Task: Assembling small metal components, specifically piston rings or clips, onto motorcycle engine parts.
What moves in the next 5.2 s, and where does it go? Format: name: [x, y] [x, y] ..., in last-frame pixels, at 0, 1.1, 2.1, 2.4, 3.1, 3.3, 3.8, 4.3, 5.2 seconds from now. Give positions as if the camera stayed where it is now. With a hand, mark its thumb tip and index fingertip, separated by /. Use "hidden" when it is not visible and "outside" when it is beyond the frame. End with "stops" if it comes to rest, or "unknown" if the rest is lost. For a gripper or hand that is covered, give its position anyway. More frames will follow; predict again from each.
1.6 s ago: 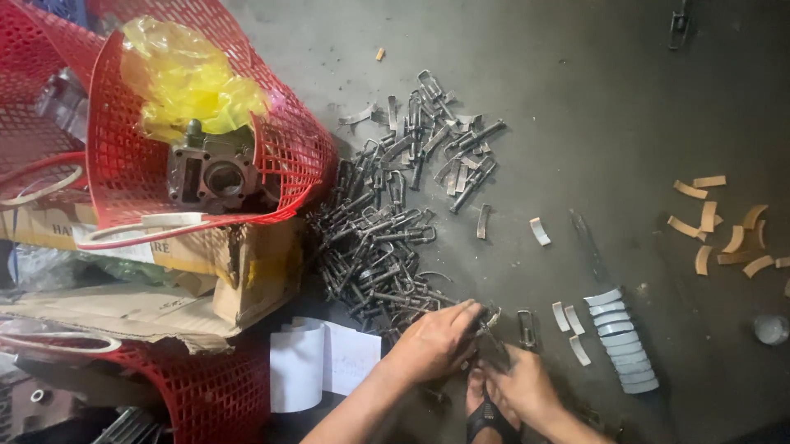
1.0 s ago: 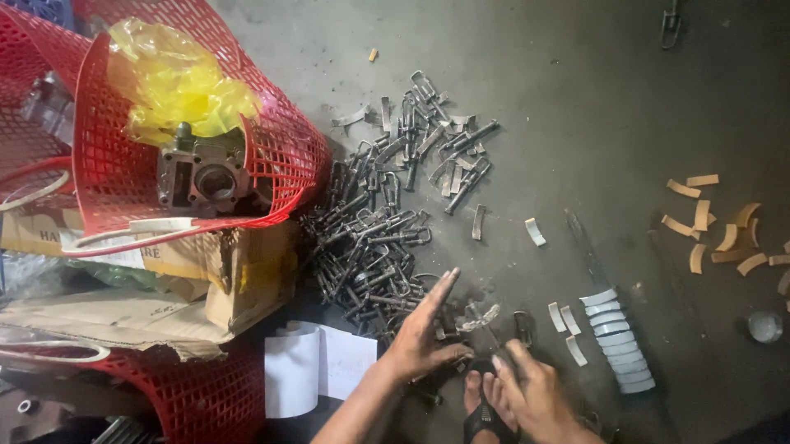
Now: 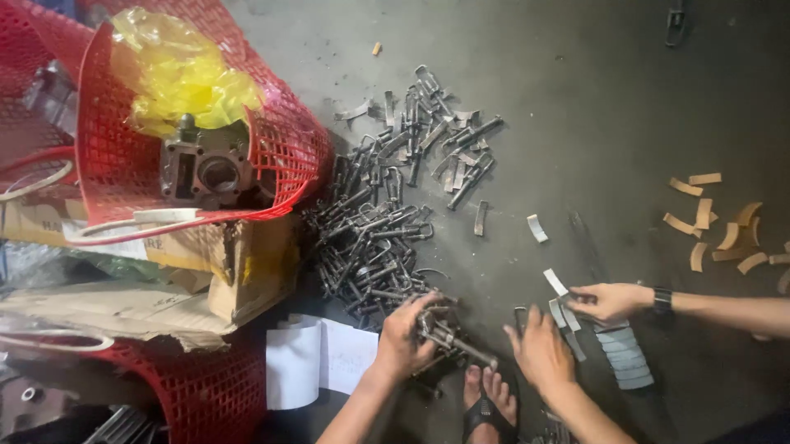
metal screw clamp with curved shoe: [449, 339] [448, 337] [464, 338] [469, 335] [528, 340] hidden hidden hidden hidden
dark looped bolt tool: [521, 321] [493, 343] [527, 351] [533, 352] [580, 384] [567, 379] [535, 367] [497, 352] [497, 352]
dark metal screw clamp: hidden hidden hidden hidden hidden hidden hidden [447, 247] [466, 271]
curved silver metal shoe: [599, 295] [599, 295] [599, 295] [599, 295] [599, 295] [599, 295] [599, 295] [596, 296] [508, 301]
left hand: [437, 329]/[436, 297] [446, 348]/[452, 340] [464, 337]/[461, 307] [465, 333]/[470, 303] [466, 301]/[453, 263] [389, 228]/[379, 221] [400, 195]/[385, 197] [445, 241]/[452, 240] [456, 264]/[451, 262]
right hand: [510, 325]/[534, 307] [472, 342]/[491, 330] [516, 329]/[510, 335] [509, 341]/[514, 332] [501, 381]/[504, 381] [471, 383]/[478, 378] [508, 373]/[522, 359] [604, 294]/[620, 295] [529, 304]/[527, 313]

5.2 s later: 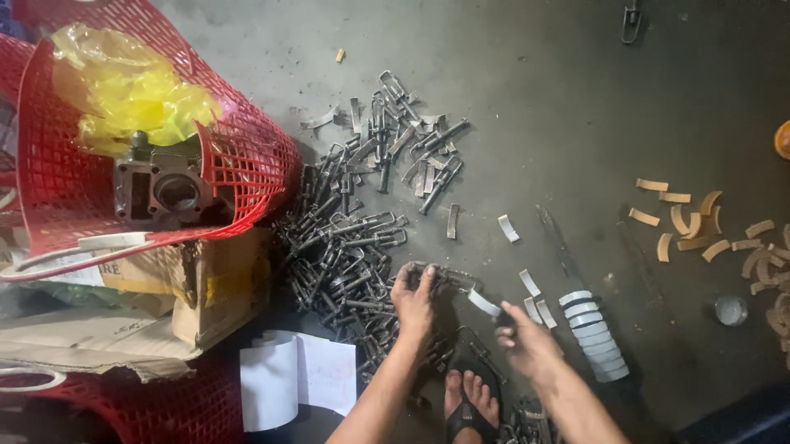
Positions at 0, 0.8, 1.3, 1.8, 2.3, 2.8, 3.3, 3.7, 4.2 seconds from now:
curved silver metal shoe: [485, 303] [462, 288] [465, 290] [462, 289] [457, 289] [458, 289] [454, 287] [462, 286] [465, 287]
curved lining strip with pale coating: [509, 228] [509, 228] [510, 229] [464, 302] [462, 292] hidden hidden hidden hidden
curved dark steel backing strip: hidden hidden hidden hidden [421, 181] [425, 180] [457, 191] [492, 305] [484, 301]
left hand: [432, 270]/[427, 269] [447, 277]/[439, 269] [449, 279]/[443, 272] [447, 279]/[440, 271] [446, 280]/[438, 270] [450, 283]/[441, 273] [449, 282]/[444, 270] [453, 272]/[446, 260] [455, 271]/[452, 257]
right hand: [506, 305]/[504, 314] [488, 292]/[482, 303] [506, 247]/[527, 237] [475, 301]/[471, 310] [475, 290]/[465, 300] [429, 184]/[420, 161] [449, 195]/[455, 190] [488, 306]/[496, 302] [484, 306]/[488, 285]

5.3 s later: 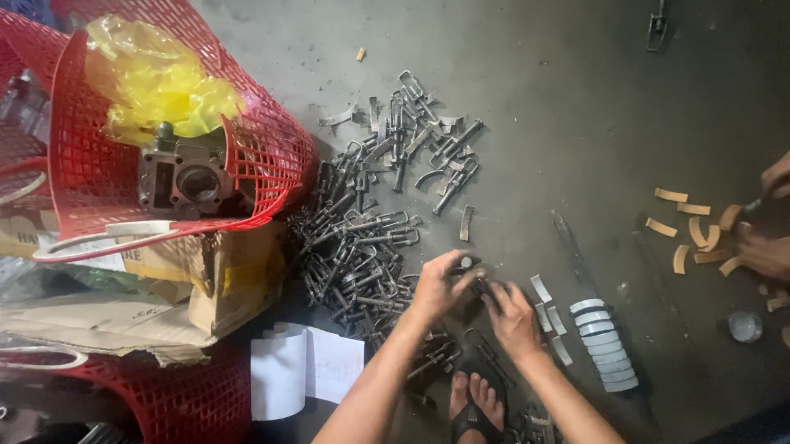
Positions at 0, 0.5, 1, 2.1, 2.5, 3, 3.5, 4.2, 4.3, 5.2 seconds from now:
dark metal screw clamp: [470, 269] [477, 269] [484, 278] [484, 326] [484, 326] [477, 325] stops
curved silver metal shoe: [480, 285] [478, 271] [476, 274] [477, 320] [476, 319] [465, 311] stops
curved lining strip with pale coating: hidden hidden hidden [489, 314] [487, 312] [474, 306] stops
curved dark steel backing strip: [489, 296] [489, 280] hidden hidden hidden hidden hidden hidden hidden hidden
left hand: [476, 272]/[470, 258] [462, 284]/[481, 247] [487, 287]/[448, 242] [474, 338]/[475, 301] [477, 337]/[473, 301] [465, 327]/[462, 291] stops
right hand: [489, 297]/[492, 282] [479, 284]/[489, 261] [501, 293]/[509, 282] [491, 323]/[492, 318] [490, 322]/[493, 318] [487, 350]/[499, 335] [503, 348]/[508, 347] [504, 345]/[506, 341] [500, 351]/[505, 340] [504, 344]/[505, 339]

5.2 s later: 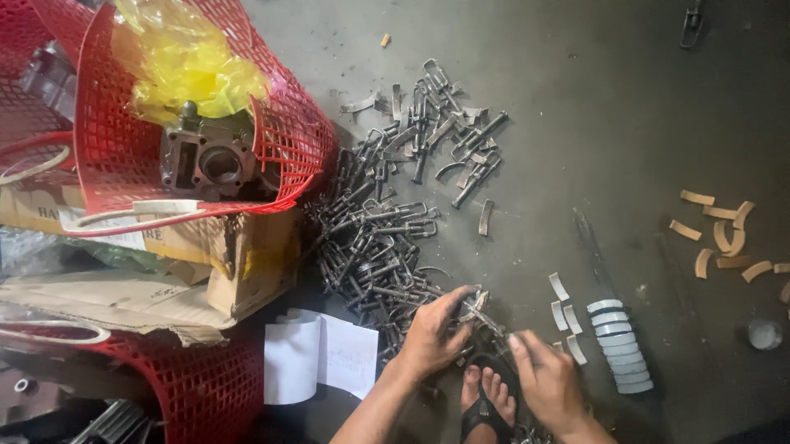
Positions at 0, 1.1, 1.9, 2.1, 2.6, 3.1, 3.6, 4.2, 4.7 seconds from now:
dark looped bolt tool: hidden hidden hidden [520, 358] [509, 324] [503, 324] [497, 343] [496, 342] [518, 347]
dark metal screw clamp: [488, 322] [498, 339] [496, 345] [473, 327] [442, 300] [450, 312] [457, 337] [458, 338] [463, 329]
curved silver metal shoe: [473, 307] [488, 325] [486, 330] [457, 317] [413, 298] [421, 306] [443, 333] [444, 333] [441, 323]
curved lining strip with pale coating: [481, 301] [499, 322] [494, 327] [462, 311] [417, 294] [424, 302] [448, 328] [448, 328] [447, 318]
left hand: [472, 325]/[470, 288] [481, 341]/[487, 305] [480, 351]/[495, 299] [464, 327]/[464, 312] [430, 309]/[428, 283] [444, 320]/[444, 296] [460, 351]/[472, 343] [461, 351]/[470, 343] [458, 340]/[466, 313]
right hand: [516, 343]/[516, 338] [496, 388]/[489, 384] [499, 395]/[497, 393] [510, 332]/[502, 344] [493, 319]/[505, 311] [474, 324]/[488, 301] [475, 343]/[489, 325] [474, 333]/[489, 328] [501, 326]/[505, 323]

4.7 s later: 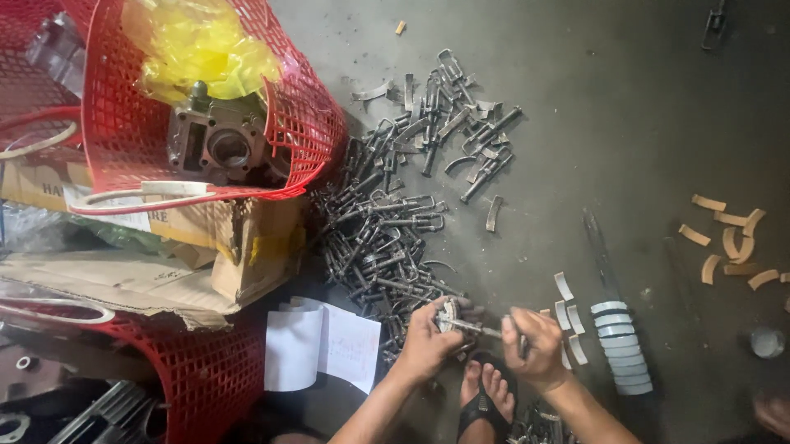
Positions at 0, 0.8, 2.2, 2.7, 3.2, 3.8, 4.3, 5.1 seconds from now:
dark looped bolt tool: [522, 344] [531, 354] [551, 382] hidden hidden [461, 305] stops
dark metal screw clamp: [467, 324] [478, 318] [500, 319] hidden hidden hidden hidden hidden
curved silver metal shoe: [444, 317] [460, 304] [488, 303] hidden hidden hidden hidden hidden
curved lining strip with pale coating: [451, 312] [467, 299] [495, 300] hidden hidden hidden hidden hidden
dark metal screw clamp: hidden hidden hidden hidden hidden [329, 187] [365, 177] [457, 241]
curved silver metal shoe: [609, 307] [609, 307] [609, 307] [609, 307] [609, 307] [609, 307] [609, 307] [544, 275]
left hand: [462, 335]/[470, 308] [463, 319]/[471, 286] [429, 308]/[437, 270] [353, 249]/[347, 242] [352, 174]/[339, 160] [351, 169]/[341, 167] [369, 174]/[368, 159] [455, 238]/[446, 226]
right hand: [505, 322]/[510, 319] [516, 335]/[513, 338] [542, 366]/[545, 345] [448, 377]/[452, 357] [507, 391]/[511, 374] [470, 315]/[476, 296] [635, 309]/[640, 293] [563, 296]/[571, 288]

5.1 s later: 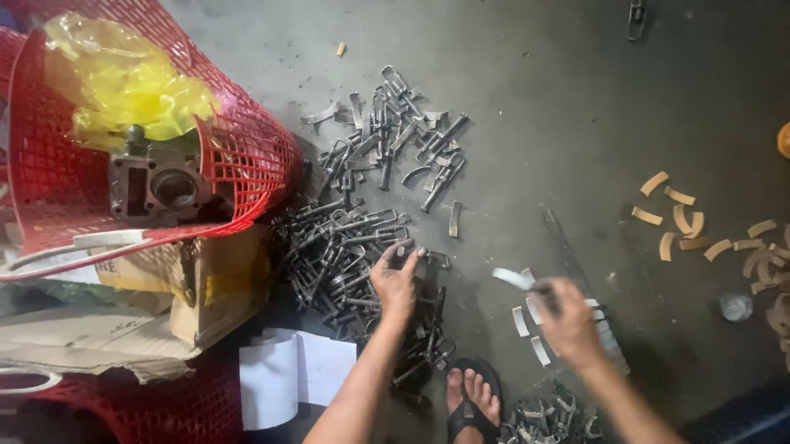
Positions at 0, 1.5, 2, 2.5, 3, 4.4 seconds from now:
dark metal screw clamp: [425, 255] [451, 262] [450, 261] [445, 259] [444, 260] [452, 255]
curved silver metal shoe: [513, 279] [464, 273] [462, 271] [456, 268] [454, 271] [462, 275]
curved tan lining strip with pale coating: [531, 283] [531, 283] [525, 273] [461, 279] [458, 273] [469, 284]
left hand: [422, 252]/[413, 241] [450, 267]/[456, 250] stops
right hand: [532, 297]/[539, 288] [496, 288]/[511, 275] [522, 285]/[547, 272] [473, 285]/[465, 288] [463, 273]/[450, 276] [466, 291]/[478, 270]

